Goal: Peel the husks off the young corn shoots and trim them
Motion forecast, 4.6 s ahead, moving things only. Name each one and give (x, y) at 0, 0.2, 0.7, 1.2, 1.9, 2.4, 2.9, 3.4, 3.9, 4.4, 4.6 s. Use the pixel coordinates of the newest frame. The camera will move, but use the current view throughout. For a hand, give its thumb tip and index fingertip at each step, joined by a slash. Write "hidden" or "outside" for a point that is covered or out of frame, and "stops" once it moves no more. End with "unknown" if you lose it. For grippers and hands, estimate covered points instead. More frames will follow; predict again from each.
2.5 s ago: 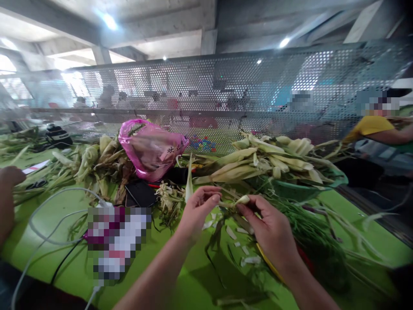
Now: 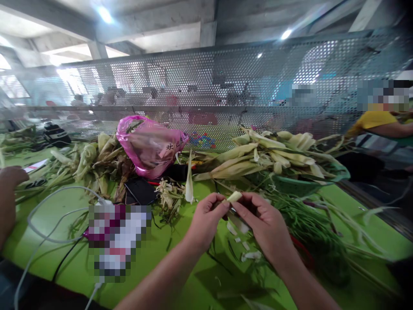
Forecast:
pale corn shoot with trailing husk: (230, 201) (219, 197) (211, 193) (210, 192) (207, 188) (212, 188) (218, 192) (194, 179) (218, 193) (223, 195) (205, 186)
thin strip of corn husk: hidden hidden hidden hidden hidden (237, 194) (223, 196) (219, 186) (227, 195) (227, 200) (226, 189)
left hand: (230, 201)/(227, 207) (222, 195)/(221, 199) (216, 192)/(215, 196) (212, 191)/(212, 195) (208, 188)/(208, 192) (211, 188)/(212, 192) (217, 191)/(216, 195) (197, 179)/(195, 181) (220, 193)/(217, 198) (222, 193)/(220, 198) (207, 185)/(208, 190)
right hand: (233, 203)/(233, 203) (225, 208)/(229, 212) (214, 215)/(219, 220) (284, 189)/(282, 189) (260, 194)/(261, 195) (247, 188)/(249, 186) (226, 193)/(223, 186) (231, 195)/(233, 197) (234, 196)/(232, 196) (233, 198)/(231, 198) (243, 192)/(243, 193)

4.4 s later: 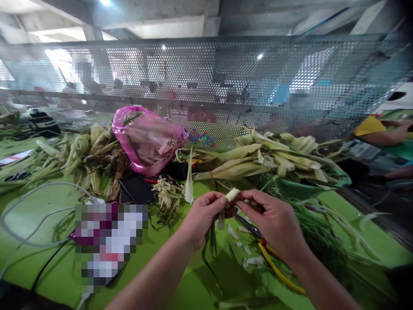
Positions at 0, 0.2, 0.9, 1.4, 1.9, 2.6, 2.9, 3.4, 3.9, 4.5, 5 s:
pale corn shoot with trailing husk: (228, 198) (209, 188) (227, 201) (233, 202) (232, 214) (223, 197) (225, 209) (222, 199) (228, 212) (219, 206) (221, 198)
thin strip of corn husk: (233, 203) (232, 192) (232, 205) (229, 205) hidden hidden hidden hidden hidden hidden hidden
left hand: (228, 196)/(225, 201) (212, 186)/(211, 191) (232, 200)/(225, 205) (233, 205)/(229, 212) (233, 217)/(234, 220) (222, 198)/(219, 201) (225, 213)/(227, 215) (222, 198)/(218, 201) (234, 218)/(233, 218) (220, 208)/(222, 209) (223, 196)/(219, 201)
right hand: (239, 201)/(236, 201) (250, 195)/(250, 197) (236, 201)/(234, 201) (235, 201)/(236, 205) (241, 213)/(240, 217) (230, 208)/(224, 208) (234, 210)/(229, 215) (229, 210)/(226, 214) (237, 203)/(236, 207) (230, 210)/(225, 214) (228, 204)/(225, 207)

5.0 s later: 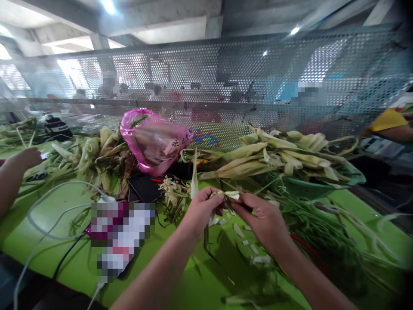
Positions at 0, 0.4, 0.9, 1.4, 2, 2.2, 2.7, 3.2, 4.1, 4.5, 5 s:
pale corn shoot with trailing husk: (226, 196) (231, 208) (227, 194) (232, 197) (227, 198) (227, 198) (228, 205) (228, 207) (226, 210) (233, 215) (230, 213)
left hand: (228, 194)/(224, 199) (229, 211)/(232, 212) (224, 192)/(223, 196) (235, 200)/(229, 203) (228, 194)/(225, 197) (229, 196)/(225, 198) (234, 208)/(232, 206) (231, 200)/(225, 200) (225, 205)/(222, 204) (236, 214)/(236, 214) (237, 201)/(229, 208)
right hand: (233, 203)/(230, 206) (238, 205)/(233, 209) (232, 199)/(231, 194) (237, 198)/(235, 200) (239, 204)/(231, 194) (238, 204)/(229, 200) (234, 202)/(231, 203) (235, 201)/(231, 199) (241, 209)/(238, 211) (237, 204)/(234, 207) (238, 205)/(237, 205)

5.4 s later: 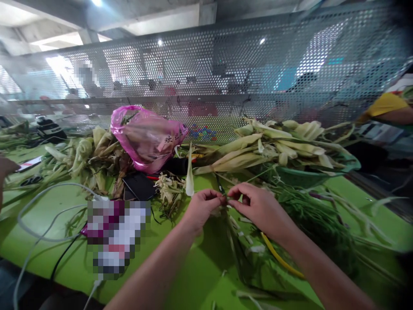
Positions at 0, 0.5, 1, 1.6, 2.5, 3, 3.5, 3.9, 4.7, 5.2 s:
scissors with red and yellow handles: (258, 226) (258, 226) (258, 226) (258, 226) (258, 219) (271, 219) (262, 217) (253, 216) (259, 216) (259, 216)
left hand: (229, 197)/(222, 199) (228, 202)/(221, 199) (220, 201)/(224, 196) (223, 196)/(222, 194) (223, 196)/(222, 194) (224, 195)/(220, 194) (223, 196)/(221, 195) (225, 201)/(224, 199) (219, 196)/(219, 194) (218, 193)/(211, 196)
right hand: (231, 200)/(230, 199) (230, 201)/(225, 199) (230, 202)/(228, 203) (228, 197)/(224, 194) (261, 216)/(257, 213) (290, 237)/(270, 214) unknown

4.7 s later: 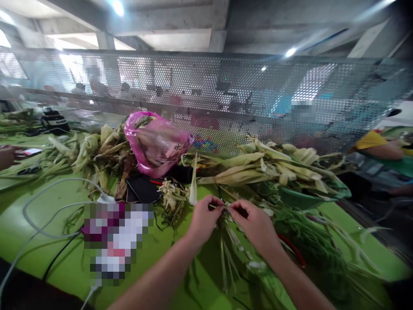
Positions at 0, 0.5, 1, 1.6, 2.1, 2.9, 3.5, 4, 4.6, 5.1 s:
left hand: (222, 209)/(223, 206) (222, 206)/(214, 207) (227, 205)/(217, 208) (223, 209)/(216, 205) (228, 219)/(227, 214) (226, 216)/(224, 213) (227, 215)/(224, 212) (223, 216)/(221, 210) (219, 216)/(227, 210) (223, 211)/(229, 210)
right hand: (229, 207)/(229, 211) (235, 219)/(235, 222) (236, 219)/(237, 223) (232, 216)/(235, 221) (230, 213)/(230, 216) (235, 212)/(231, 211) (234, 213)/(230, 214) (233, 215)/(230, 213) (231, 217)/(230, 217) (234, 215)/(229, 207)

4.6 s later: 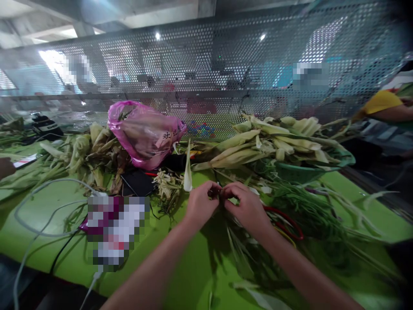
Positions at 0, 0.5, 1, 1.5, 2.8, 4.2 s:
pale corn shoot with trailing husk: (221, 200) (222, 198) (224, 200) (224, 195) (229, 194) (221, 192)
left hand: (215, 199)/(222, 192) (217, 194)/(223, 192) (217, 196)/(222, 195) (214, 191)/(211, 193) (225, 191)/(218, 185) (224, 200)/(227, 197)
right hand: (227, 199)/(225, 199) (229, 196)/(224, 189) (234, 196)/(231, 195) (238, 201)/(237, 200) (226, 195)/(228, 198) (232, 196)/(229, 192)

